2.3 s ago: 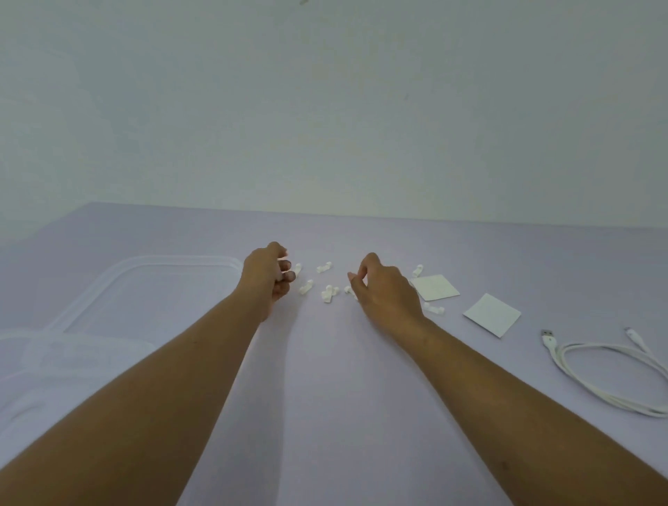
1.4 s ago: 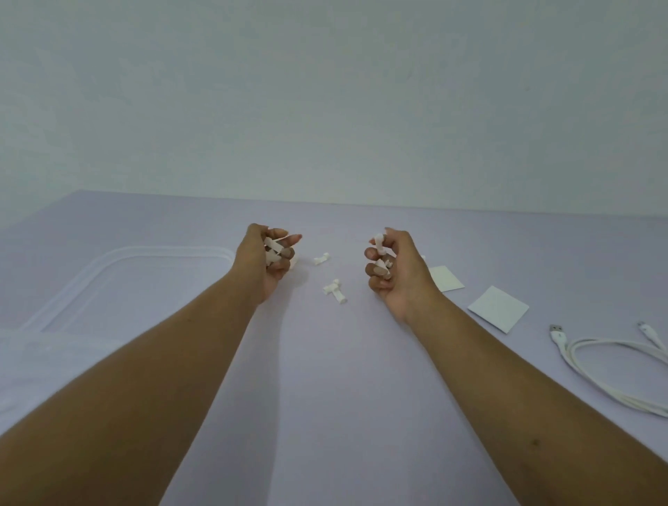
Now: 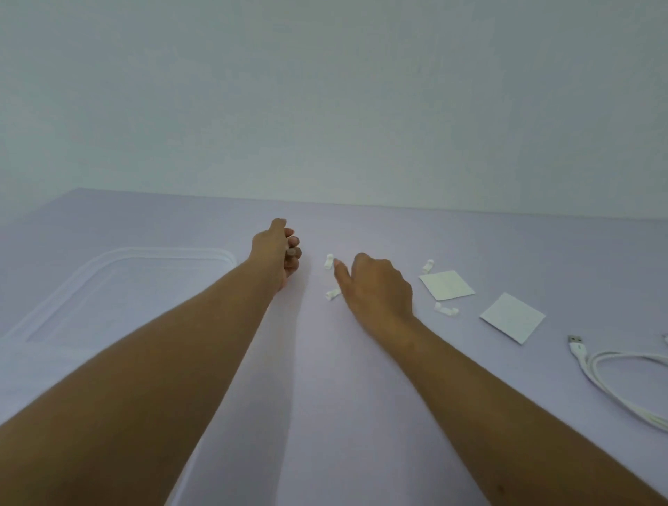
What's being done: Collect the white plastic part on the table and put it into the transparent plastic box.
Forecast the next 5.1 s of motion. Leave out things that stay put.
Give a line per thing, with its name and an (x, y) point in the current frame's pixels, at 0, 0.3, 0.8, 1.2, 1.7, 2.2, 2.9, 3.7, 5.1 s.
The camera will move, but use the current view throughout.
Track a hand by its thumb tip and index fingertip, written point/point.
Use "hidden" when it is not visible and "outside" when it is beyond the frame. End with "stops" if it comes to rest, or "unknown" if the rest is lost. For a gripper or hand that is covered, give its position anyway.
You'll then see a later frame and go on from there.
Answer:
bunch of small white plastic clips: (290, 251) (311, 248) (342, 243) (369, 238) (380, 232) (392, 227) (185, 264) outside hidden
bunch of small white plastic clips: hidden hidden (429, 286) hidden hidden hidden (378, 291) outside hidden
left hand: (285, 227)/(291, 236) (298, 224)/(298, 255) (355, 236)/(346, 257) (381, 222)/(388, 232) (445, 253)/(415, 253) (408, 212)/(408, 222) (170, 238)/(176, 250) outside (233, 236)/(264, 254)
right hand: (339, 256)/(355, 278) (337, 285)/(343, 292) (426, 249)/(426, 266) (463, 262)/(468, 288) (437, 316)/(459, 318) (478, 259)/(486, 276) (369, 255)/(335, 250) outside (396, 282)/(391, 281)

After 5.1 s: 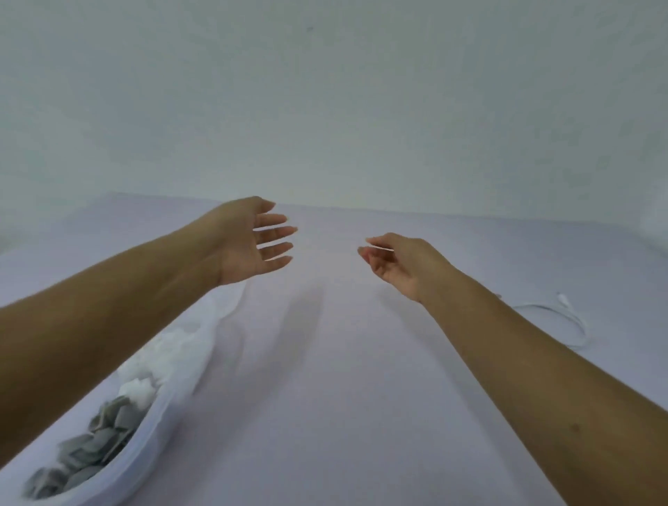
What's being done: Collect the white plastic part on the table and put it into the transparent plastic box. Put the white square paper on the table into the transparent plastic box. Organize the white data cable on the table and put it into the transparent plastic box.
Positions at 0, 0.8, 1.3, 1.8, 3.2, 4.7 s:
white square paper: hidden (414, 264) (414, 238) (274, 219) (37, 420) (37, 420)
white square paper: hidden (452, 284) (441, 237) (291, 219) (40, 420) (40, 420)
coiled white data cable: (549, 322) (549, 322) (549, 322) (549, 322) hidden (491, 300)
left hand: (277, 212)/(293, 224) (413, 268)/(393, 254) (398, 240)/(401, 239) (266, 211)/(266, 212) (54, 330)/(65, 307) (457, 295)/(448, 300)
right hand: (371, 247)/(369, 247) (445, 287)/(466, 277) (445, 236)/(438, 241) (293, 220)/(303, 223) (134, 319)/(140, 319) (514, 283)/(513, 286)

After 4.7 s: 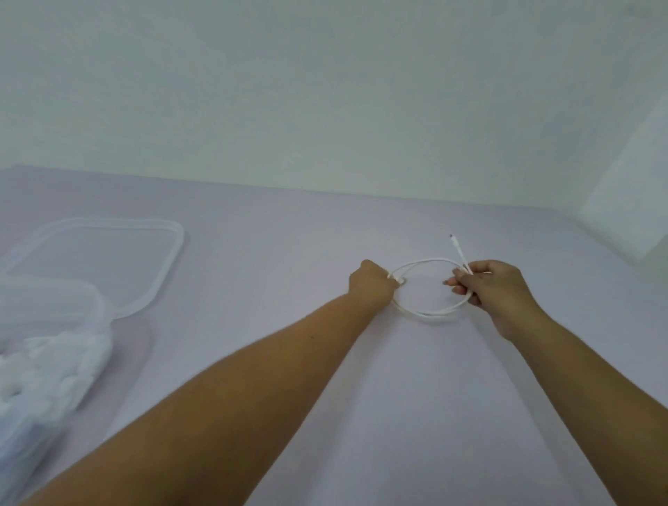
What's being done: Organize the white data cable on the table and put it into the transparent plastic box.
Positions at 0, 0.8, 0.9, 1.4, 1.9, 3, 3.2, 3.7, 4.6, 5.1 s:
coiled white data cable: (431, 287) (318, 259) (293, 257) (259, 265) (259, 280) (242, 289) (238, 293) (247, 300) (233, 271) outside
left hand: (400, 281)/(391, 287) (271, 216)/(288, 227) (245, 214)/(263, 211) (207, 228)/(230, 213) (226, 263)/(255, 239) (210, 261)/(222, 252) (210, 272)/(226, 256) (217, 287)/(237, 270) (187, 250)/(199, 222) outside
right hand: (455, 269)/(454, 271) (373, 244)/(358, 248) (352, 246)/(338, 245) (324, 254)/(317, 246) (322, 258)/(313, 240) (289, 266)/(290, 269) (286, 266)/(287, 266) (290, 268)/(291, 266) (293, 252)/(278, 251) outside/(5, 289)

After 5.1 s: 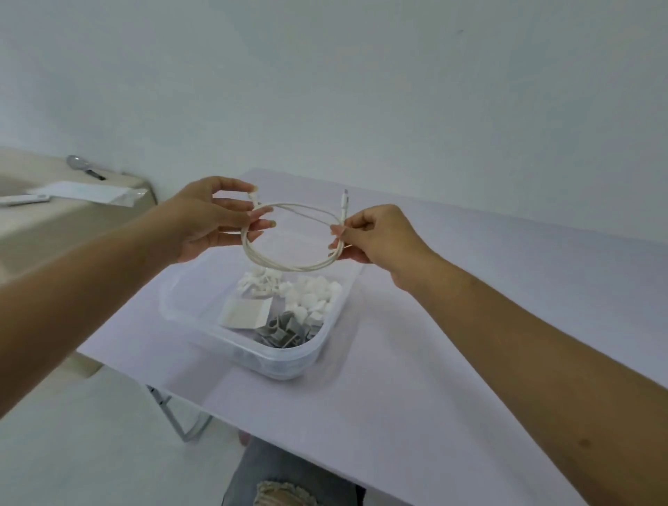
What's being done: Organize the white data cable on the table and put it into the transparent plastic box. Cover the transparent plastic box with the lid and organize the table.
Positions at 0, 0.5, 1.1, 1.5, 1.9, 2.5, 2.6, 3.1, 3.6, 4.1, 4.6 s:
coiled white data cable: (293, 237) (238, 297) (238, 312) stops
transparent plastic lid: (308, 245) (308, 245) (308, 245) (308, 245) (317, 236) (268, 226) (261, 257) (263, 279) stops
transparent plastic box: (259, 311) (259, 311) (259, 311) (259, 311) (259, 311) (259, 311) (259, 311) (259, 311) (259, 308) (426, 265) (520, 272)
left hand: (254, 218)/(257, 195) (216, 271)/(224, 272) (251, 231)/(258, 227) (277, 207)/(273, 210) (288, 195)/(280, 207) (210, 183)/(230, 194) (208, 218)/(226, 213) (198, 257)/(216, 237) (199, 257)/(222, 245) (373, 221)/(384, 215) (463, 228)/(453, 226)
right hand: (336, 228)/(339, 237) (274, 303)/(286, 301) (302, 244)/(309, 257) (368, 236)/(379, 239) (364, 249)/(372, 245) (354, 249)/(345, 222) (352, 279)/(338, 248) (350, 307)/(322, 276) (320, 287)/(353, 264) (496, 245)/(492, 230) (590, 255)/(582, 243)

